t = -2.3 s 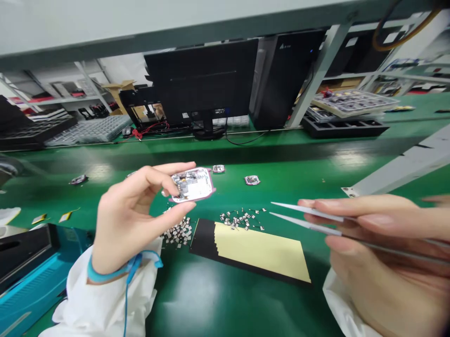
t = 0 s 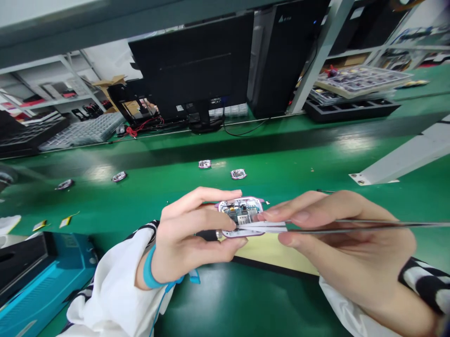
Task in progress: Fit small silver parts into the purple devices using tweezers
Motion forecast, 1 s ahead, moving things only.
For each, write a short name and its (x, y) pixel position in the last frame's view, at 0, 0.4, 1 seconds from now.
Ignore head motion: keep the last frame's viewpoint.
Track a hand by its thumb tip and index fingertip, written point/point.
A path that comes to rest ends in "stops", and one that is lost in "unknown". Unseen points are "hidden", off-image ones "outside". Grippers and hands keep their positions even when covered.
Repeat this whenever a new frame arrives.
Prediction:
purple device with exposed circuit board: (240, 216) (240, 222) (243, 230)
metal tweezers with white tips: (330, 227) (339, 234) (330, 266)
left hand: (242, 238)/(237, 231) (246, 247)/(238, 233) (251, 257)/(241, 236)
right hand: (277, 237)/(301, 230) (285, 244)/(317, 232) unknown

